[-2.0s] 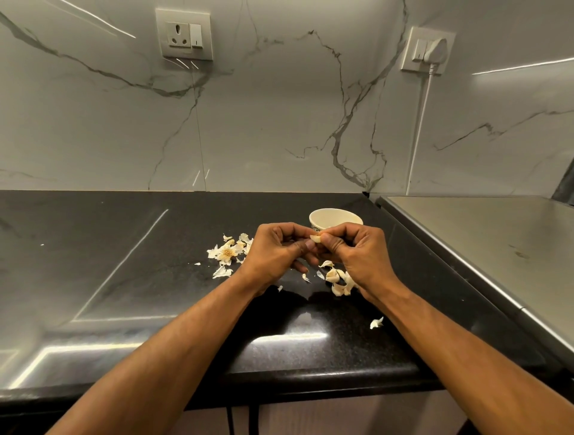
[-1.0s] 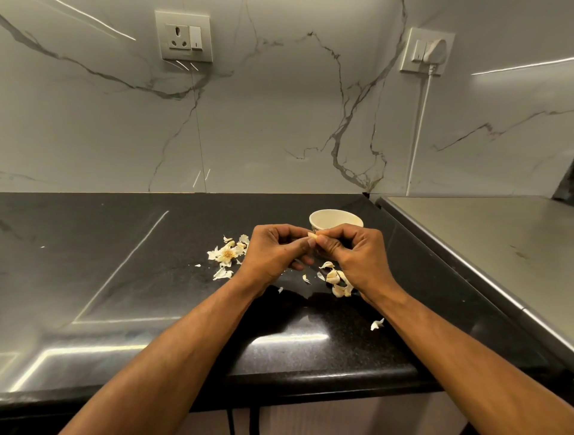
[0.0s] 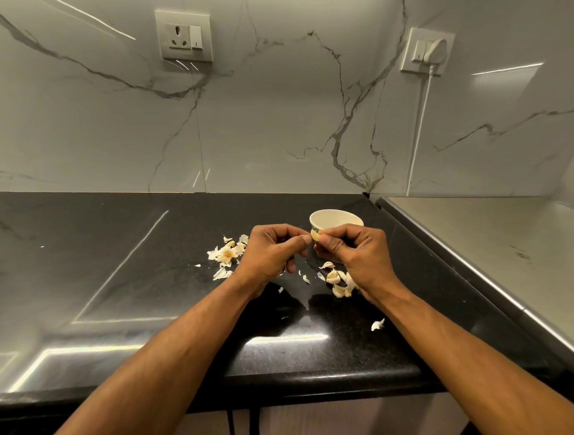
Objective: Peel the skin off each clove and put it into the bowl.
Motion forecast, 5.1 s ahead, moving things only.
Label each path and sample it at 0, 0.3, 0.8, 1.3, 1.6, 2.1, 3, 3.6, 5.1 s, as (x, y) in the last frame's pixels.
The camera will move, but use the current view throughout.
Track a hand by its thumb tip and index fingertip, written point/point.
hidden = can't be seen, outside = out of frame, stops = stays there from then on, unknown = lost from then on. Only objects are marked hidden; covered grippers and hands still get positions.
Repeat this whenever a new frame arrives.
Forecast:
left hand: (308, 236)/(313, 239) (306, 240)/(309, 243) (307, 234)/(309, 238) (304, 239)/(305, 244) (302, 243)/(301, 246) (297, 235)/(301, 245) (312, 241)/(306, 243) (311, 239)/(307, 236) (311, 240)/(310, 244)
right hand: (320, 238)/(319, 235) (311, 245)/(307, 243) (314, 238)/(313, 234) (311, 246)/(309, 239) (308, 248)/(306, 240) (322, 236)/(322, 234) (315, 245)/(314, 241) (317, 243)/(315, 240) (318, 247)/(315, 230)

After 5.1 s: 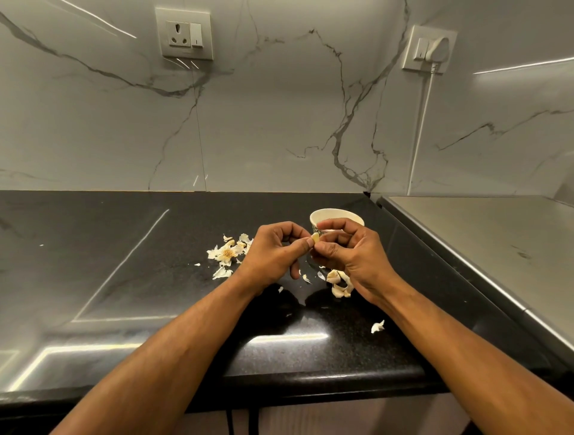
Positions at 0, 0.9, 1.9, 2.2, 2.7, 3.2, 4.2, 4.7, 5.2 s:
small garlic clove: (316, 238) (317, 235) (315, 238) (317, 237) (323, 232) (321, 236) (347, 208) hidden hidden
left hand: (311, 240)/(310, 243) (309, 235)/(312, 236) (310, 237)/(309, 239) (311, 235)/(311, 239) (299, 236)/(299, 242) (287, 248)/(280, 248) (298, 251)/(302, 250) (302, 252)/(306, 253) (302, 253)/(308, 252)
right hand: (318, 247)/(316, 229) (319, 240)/(314, 232) (317, 245)/(312, 235) (318, 242)/(314, 234) (323, 237)/(320, 228) (320, 241)/(319, 230) (349, 209)/(346, 201) (341, 223)/(337, 219) (326, 259)/(313, 256)

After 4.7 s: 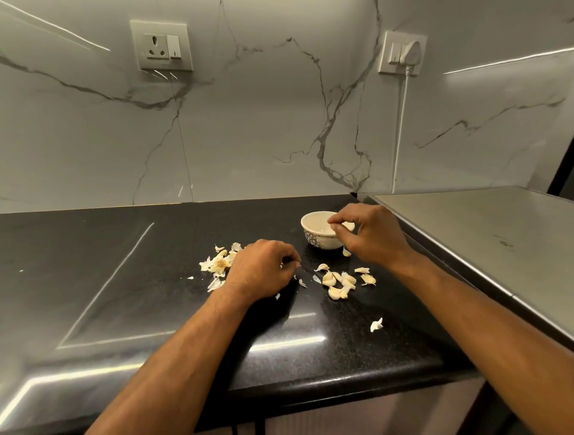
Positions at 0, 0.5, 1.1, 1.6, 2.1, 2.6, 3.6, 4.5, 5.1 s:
slender garlic clove: (322, 267) (317, 268) (300, 243) (298, 241) (300, 246) (303, 240) (298, 248) (298, 241) (319, 227)
left hand: (296, 257)/(300, 257) (296, 258)/(302, 257) (302, 248)/(302, 243) (298, 242)/(300, 245) (296, 250)/(297, 253) (302, 245)/(302, 248) (294, 249)/(297, 252) (293, 242)/(286, 249) (293, 246)/(293, 253)
right hand: (332, 225)/(328, 222) (320, 262)/(307, 260) (301, 244)/(300, 239) (302, 249)/(300, 240) (302, 249)/(300, 240) (307, 243)/(304, 236) (302, 251)/(298, 244) (302, 245)/(300, 237) (323, 228)/(319, 223)

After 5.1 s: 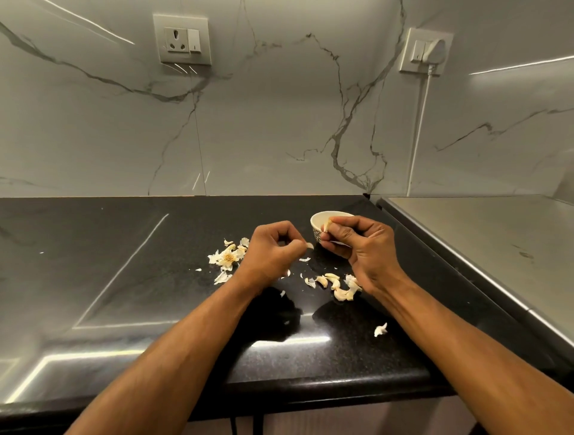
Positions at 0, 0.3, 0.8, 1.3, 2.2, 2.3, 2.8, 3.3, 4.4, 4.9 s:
slender garlic clove: (327, 226) (320, 236) (318, 240) (314, 243) (313, 245) (311, 245) (314, 245) (315, 244) (308, 245) (308, 248)
left hand: (300, 245)/(300, 251) (274, 242)/(277, 247) (266, 242)/(271, 243) (312, 247)/(315, 240) (310, 245)/(313, 245) (309, 245)/(312, 247) (294, 238)/(295, 242) (266, 246)/(273, 246) (308, 244)/(306, 247) (299, 247)/(304, 251)
right hand: (332, 227)/(329, 222) (322, 236)/(321, 232) (320, 240)/(319, 236) (313, 246)/(315, 244) (316, 242)/(313, 241) (315, 243)/(313, 241) (316, 245)/(312, 245) (318, 244)/(316, 244) (311, 251)/(309, 246) (312, 251)/(308, 246)

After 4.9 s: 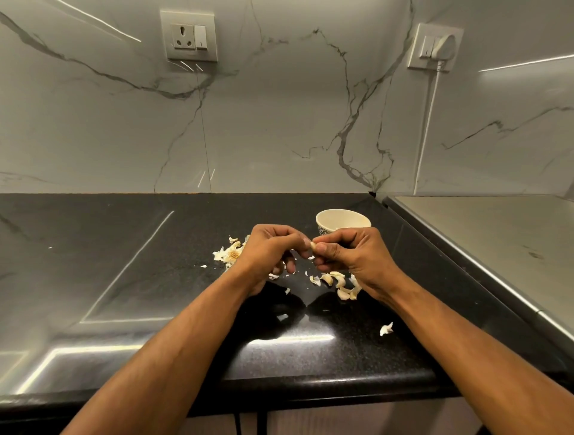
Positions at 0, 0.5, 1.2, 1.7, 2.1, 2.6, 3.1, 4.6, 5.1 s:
slender garlic clove: (313, 246) (313, 248) (315, 242) (321, 237) (320, 238) (318, 243) (318, 244) (319, 234) (324, 233)
left hand: (304, 244)/(309, 249) (305, 244)/(306, 249) (300, 241)/(304, 245) (273, 244)/(280, 248) (275, 245)/(276, 249) (315, 244)/(316, 244) (321, 243)/(311, 248) (310, 233)/(313, 237) (288, 235)/(290, 240)
right hand: (318, 249)/(313, 244) (317, 251)/(312, 246) (320, 247)/(310, 237) (326, 235)/(319, 232) (324, 236)/(319, 233) (320, 240)/(319, 238) (321, 242)/(319, 242) (325, 240)/(320, 231) (327, 237)/(319, 230)

